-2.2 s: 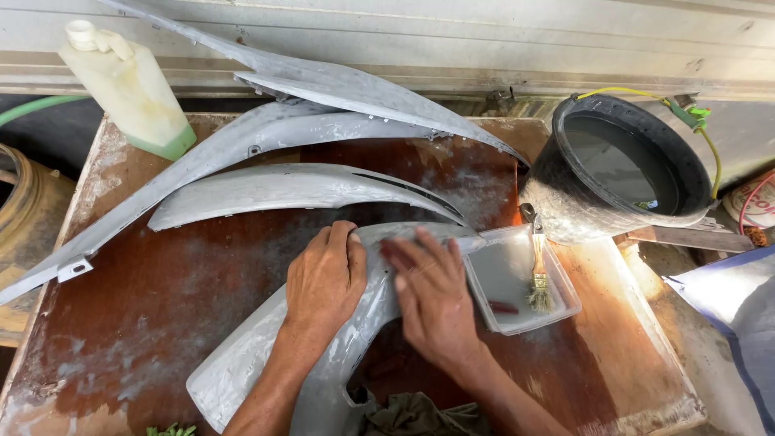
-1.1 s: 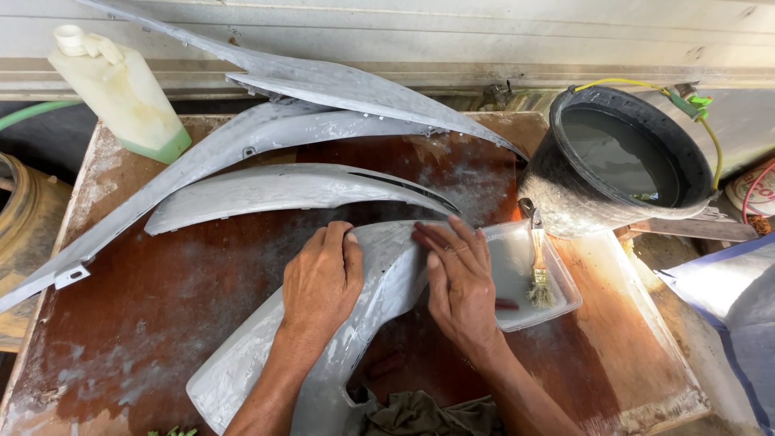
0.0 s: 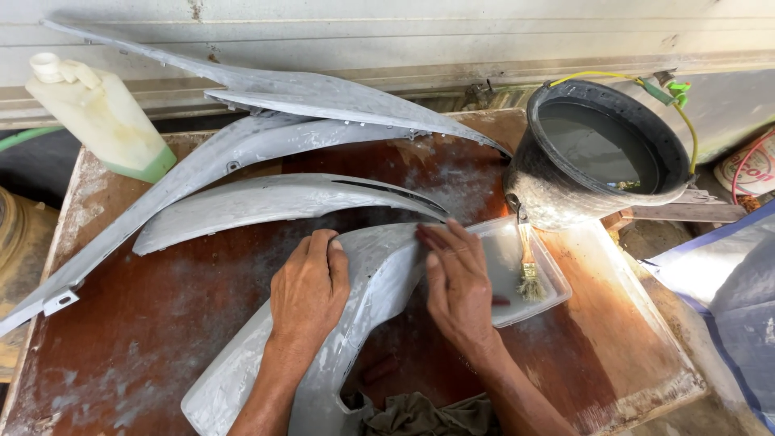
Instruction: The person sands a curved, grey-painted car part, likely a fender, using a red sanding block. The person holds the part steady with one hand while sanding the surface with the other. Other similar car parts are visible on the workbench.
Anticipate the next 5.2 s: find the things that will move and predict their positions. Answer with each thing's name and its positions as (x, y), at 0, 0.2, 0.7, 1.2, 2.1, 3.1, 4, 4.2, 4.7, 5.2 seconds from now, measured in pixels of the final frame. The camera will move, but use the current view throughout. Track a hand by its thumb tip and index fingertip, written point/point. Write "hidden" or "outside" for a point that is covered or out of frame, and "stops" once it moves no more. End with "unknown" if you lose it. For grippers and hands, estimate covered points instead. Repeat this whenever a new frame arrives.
red sanding block: (431, 237) (447, 232) (450, 229) (477, 232) (454, 228) (466, 223) (442, 239) (467, 234) (460, 231) (448, 222)
right hand: (430, 251)/(417, 237) (447, 246)/(437, 236) (446, 242)/(435, 225) (477, 240)/(467, 231) (453, 242)/(445, 226) (466, 234)/(458, 219) (435, 261)/(434, 240) (459, 250)/(458, 229) (458, 249)/(453, 228) (450, 228)/(443, 223)

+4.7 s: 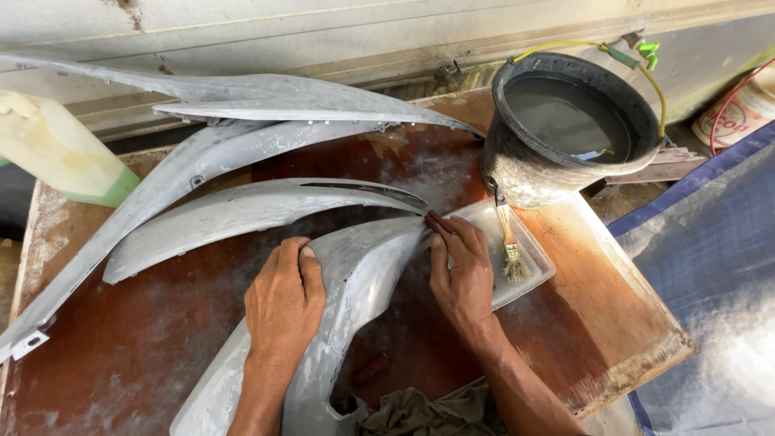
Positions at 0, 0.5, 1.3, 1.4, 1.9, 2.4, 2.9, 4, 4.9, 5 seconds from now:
red sanding block: (437, 224) (423, 216) (365, 229) (370, 226) (354, 228) (403, 228) (386, 249) (368, 270) (381, 247) (378, 260)
left hand: (306, 256)/(305, 247) (305, 251)/(311, 249) (307, 256)/(314, 249) (303, 256)/(310, 243) (307, 265)/(300, 234) (315, 251)/(318, 247) stops
right hand: (436, 242)/(430, 221) (425, 223)/(418, 218) (369, 240)/(360, 239) (371, 236)/(367, 237) (358, 242)/(351, 236) (406, 243)/(395, 227) (387, 265)/(375, 251) (372, 288)/(359, 271) (386, 262)/(374, 247) (382, 276)/(369, 258)

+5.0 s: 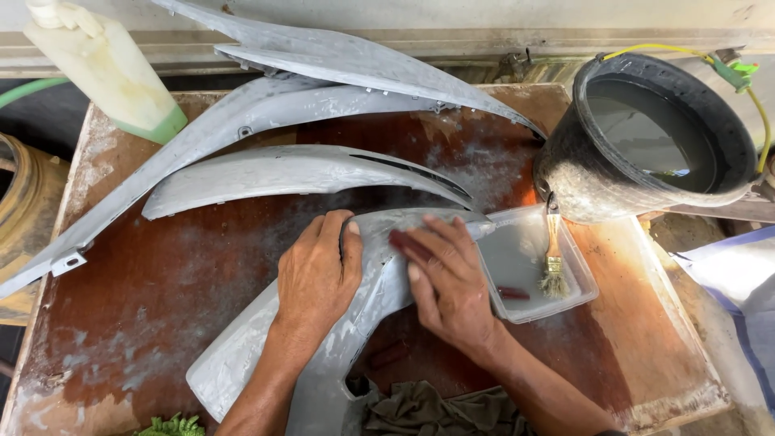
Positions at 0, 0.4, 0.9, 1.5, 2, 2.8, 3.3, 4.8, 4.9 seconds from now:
red sanding block: (409, 247) (416, 237) (392, 259) (408, 227) (406, 225) (393, 229) (380, 236) (408, 252) (423, 239)
left hand: (350, 225)/(351, 221) (348, 226)/(351, 221) (342, 226)/(348, 217) (338, 227)/(343, 213) (338, 228)/(345, 212) (336, 229)/(342, 210) (337, 230)/(341, 209) (369, 236)/(360, 209) (362, 233)/(359, 210)
right hand: (410, 264)/(400, 243) (422, 255)/(411, 236) (394, 278)/(384, 259) (412, 247)/(400, 228) (409, 244)/(398, 222) (395, 249)/(382, 228) (380, 254)/(368, 237) (407, 274)/(398, 249) (422, 263)/(411, 234)

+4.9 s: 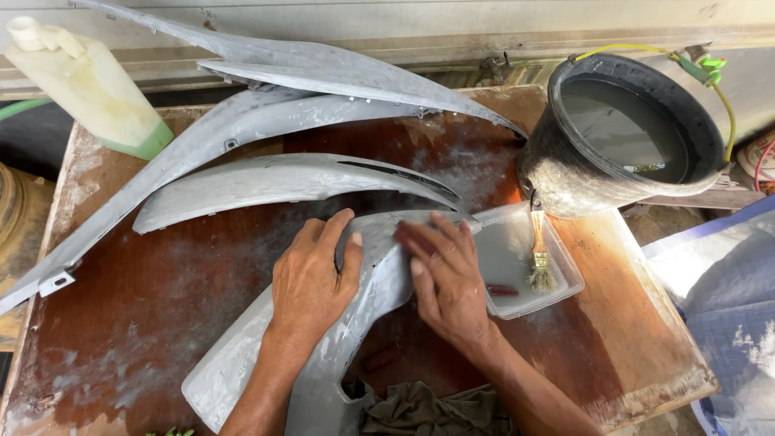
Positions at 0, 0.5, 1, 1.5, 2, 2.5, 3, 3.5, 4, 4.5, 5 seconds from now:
red sanding block: (413, 240) (414, 232) (406, 246) (392, 254) (401, 246) (455, 223) (454, 223) (433, 225) (394, 235) (385, 237) (401, 228)
left hand: (353, 236)/(350, 215) (343, 231)/(347, 217) (337, 231)/(342, 215) (338, 230)/(338, 215) (352, 235)/(342, 218) (372, 247)/(359, 214) (398, 266)/(396, 233) (374, 253)/(367, 220) (328, 236)/(339, 247) (305, 210)/(317, 272) (313, 219)/(315, 277)
right hand: (413, 264)/(401, 235) (416, 253)/(405, 230) (406, 267)/(393, 243) (393, 274)/(382, 252) (401, 265)/(392, 246) (456, 232)/(445, 212) (451, 240)/(442, 219) (423, 252)/(421, 220) (390, 262)/(383, 236) (393, 252)/(381, 239) (408, 243)/(394, 226)

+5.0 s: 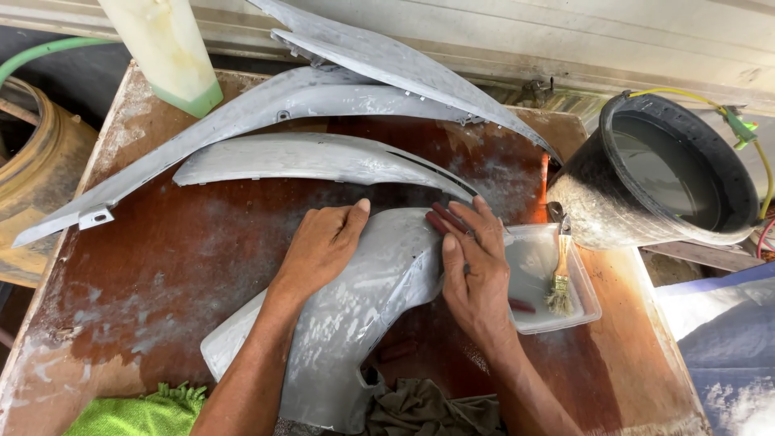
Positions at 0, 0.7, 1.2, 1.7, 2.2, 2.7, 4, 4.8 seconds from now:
red sanding block: (443, 222) (441, 220) (418, 238) (433, 224) (440, 219) (421, 233) (448, 215) (432, 235)
right hand: (449, 237)/(436, 219) (447, 235)/(432, 219) (420, 256)/(407, 237) (441, 238)/(425, 227) (442, 238)/(429, 219) (424, 255)/(411, 233) (451, 231)/(436, 213) (428, 254)/(419, 234)

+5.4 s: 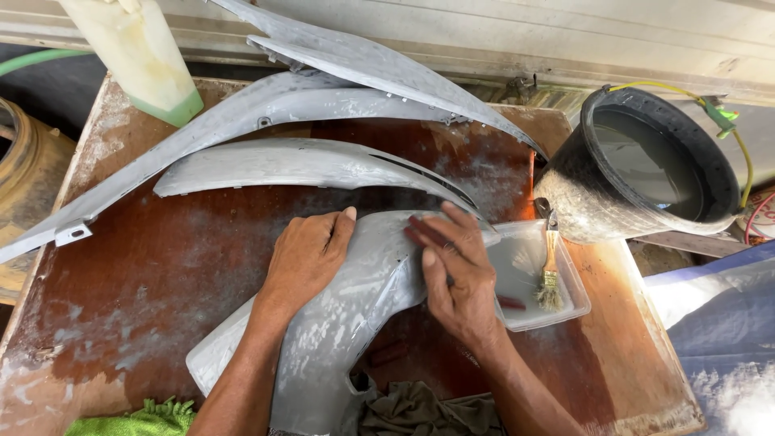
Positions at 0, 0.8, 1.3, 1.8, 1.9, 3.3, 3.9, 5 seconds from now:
red sanding block: (423, 233) (405, 252) (417, 229) (401, 239) (405, 236) (394, 234) (413, 214) (441, 216)
right hand: (426, 249)/(412, 235) (410, 267)/(395, 253) (422, 247)/(409, 232) (402, 256)/(390, 241) (409, 250)/(395, 237) (395, 252)/(382, 234) (416, 231)/(403, 213) (444, 227)/(430, 209)

